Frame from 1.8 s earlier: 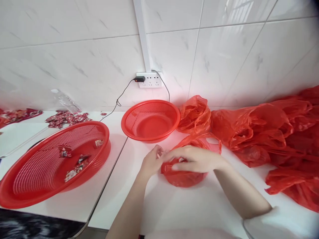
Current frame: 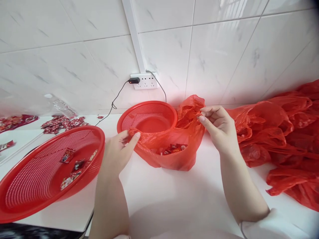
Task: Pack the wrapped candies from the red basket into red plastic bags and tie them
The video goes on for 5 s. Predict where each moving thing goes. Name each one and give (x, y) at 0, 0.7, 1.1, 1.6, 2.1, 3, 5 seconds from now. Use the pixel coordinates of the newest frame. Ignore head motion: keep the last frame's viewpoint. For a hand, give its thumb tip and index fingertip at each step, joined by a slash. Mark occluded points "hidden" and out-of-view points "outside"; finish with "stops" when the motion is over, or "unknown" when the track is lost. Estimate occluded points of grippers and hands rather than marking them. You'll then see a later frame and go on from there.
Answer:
red plastic bag: (169, 149) (174, 169) (171, 166) (160, 160) (165, 160) (168, 169) outside
right hand: (200, 118)/(203, 113) (177, 155)/(172, 148) (176, 141)/(171, 138) (181, 156)/(177, 159) (173, 137)/(168, 130) (205, 136)/(195, 132) outside

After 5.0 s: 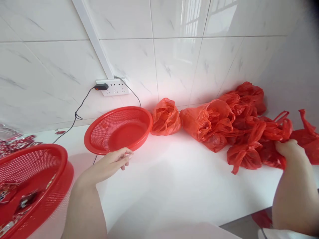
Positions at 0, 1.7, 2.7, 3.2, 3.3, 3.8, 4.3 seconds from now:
red plastic bag: hidden (155, 141) (150, 155) (152, 159) (153, 164) (133, 174) (113, 177)
red plastic basket: (27, 189) (27, 189) (27, 189) (27, 189) (27, 189) (27, 189) outside
left hand: (132, 155)/(133, 159) (125, 142)/(134, 135) (125, 159)/(134, 153) (139, 163)/(139, 163) (140, 167)/(140, 167) (116, 170)/(123, 167) (59, 189)/(48, 195)
right hand: (266, 137)/(292, 147) (164, 141)/(168, 149) (162, 155)/(163, 154) (180, 153)/(169, 148) (175, 158)/(167, 158) (151, 175)/(141, 178) (129, 148)/(125, 148)

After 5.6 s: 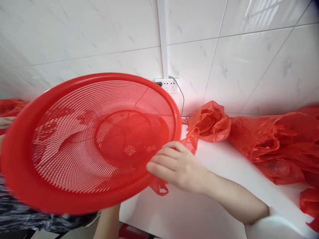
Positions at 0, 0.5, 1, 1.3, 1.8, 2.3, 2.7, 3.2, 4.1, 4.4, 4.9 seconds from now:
red plastic bag: hidden (178, 159) (178, 160) (178, 160) (178, 161) (183, 164) (182, 164) (188, 164) stops
red plastic basket with sticker: (100, 141) (70, 181) (92, 156) (87, 149) stops
red plastic basket: hidden (160, 127) (160, 126) (160, 126) (160, 125) (160, 125) (160, 125) (160, 124) (164, 109) (177, 112) (175, 114)
small beige wrapped candy: (172, 136) (172, 136) (172, 136) (172, 136) (172, 136) (172, 136) (172, 136) (172, 136) (172, 136) (183, 139) (180, 143)
dark red wrapped candy: (165, 121) (165, 121) (165, 121) (165, 121) (165, 121) (165, 121) (165, 121) (165, 121) (165, 121) (189, 133) (188, 138)
right hand: (157, 168)/(150, 167) (114, 184)/(110, 189) (113, 166)/(112, 169) (115, 177)/(113, 172) (196, 155)/(193, 159) (191, 171)/(180, 156) (192, 163)/(189, 156) (194, 147)/(194, 148) (192, 141)/(191, 137) (181, 147)/(182, 135) (182, 156)/(180, 144)

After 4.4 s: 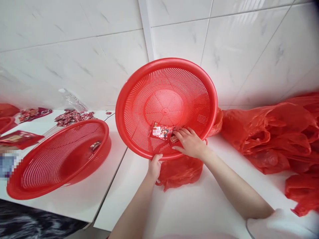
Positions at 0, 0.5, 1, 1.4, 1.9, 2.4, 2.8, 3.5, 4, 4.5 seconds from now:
red plastic basket: (166, 109) (164, 112) (152, 109) (152, 109) (175, 112) (160, 112) (156, 111) (147, 111) (147, 107) (155, 100)
large red, white and yellow candy packet: (160, 131) (160, 131) (160, 131) (160, 131) (168, 145) (171, 137) (173, 143) (180, 176) stops
small beige wrapped candy: (174, 138) (171, 143) (173, 145) (172, 165) stops
dark red wrapped candy: (180, 130) (180, 138) (179, 148) (178, 157) stops
left hand: (162, 153)/(162, 145) (161, 152)/(163, 146) (155, 149)/(160, 144) (156, 149)/(159, 143) (165, 154)/(167, 147) (158, 150)/(162, 144) (156, 149)/(159, 144) (152, 148)/(157, 145) (152, 148)/(155, 142) (131, 146)/(142, 139)
right hand: (172, 147)/(174, 133) (173, 156)/(171, 143) (180, 144)/(176, 144) (176, 151)/(176, 154) (170, 167)/(164, 140) (176, 138)/(178, 142) (177, 143)/(188, 146) (178, 148)/(181, 150) (183, 130)/(188, 143) (196, 117)/(189, 120)

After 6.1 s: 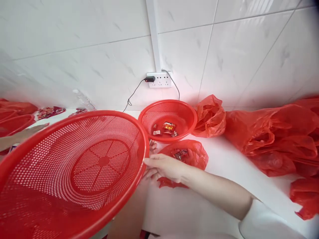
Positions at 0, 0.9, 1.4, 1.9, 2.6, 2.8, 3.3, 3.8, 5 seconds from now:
red plastic bag: (183, 161) (183, 161) (178, 168) (186, 173) (192, 168) (185, 168) (176, 160) (177, 161) (191, 159)
red plastic basket: (77, 174) (79, 160) stops
left hand: (146, 139)/(151, 138) (153, 144)/(156, 145) (157, 172)/(150, 184) (130, 139)/(133, 144) (196, 140)/(202, 146) (186, 135)/(192, 147) (181, 129)/(189, 136) (180, 161)/(183, 167) (185, 147)/(187, 146)
right hand: (142, 159)/(140, 169) (114, 185)/(110, 182) (191, 154)/(198, 159) (225, 129)/(224, 124) (202, 143)/(190, 132) (200, 137)/(192, 134) (202, 131)/(200, 129) (200, 137)/(192, 133) (194, 138)/(191, 131)

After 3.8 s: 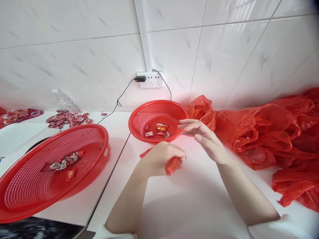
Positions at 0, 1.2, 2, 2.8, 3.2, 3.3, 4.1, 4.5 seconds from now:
red plastic bag: (170, 165) (184, 162) (189, 157) (182, 161) (181, 159) (180, 158) (181, 154) (172, 162)
left hand: (174, 163)/(177, 169) (178, 148)/(180, 147) (179, 145)/(185, 150) (165, 141)/(163, 143) (166, 147)/(156, 149) (168, 139)/(156, 146) (171, 146)/(169, 152) (162, 136)/(161, 138)
right hand: (193, 137)/(184, 134) (187, 139)/(183, 132) (199, 124)/(207, 138) (201, 130)/(202, 138) (197, 132)/(202, 139) (196, 131)/(203, 138) (200, 137)/(200, 132) (178, 171)/(179, 167)

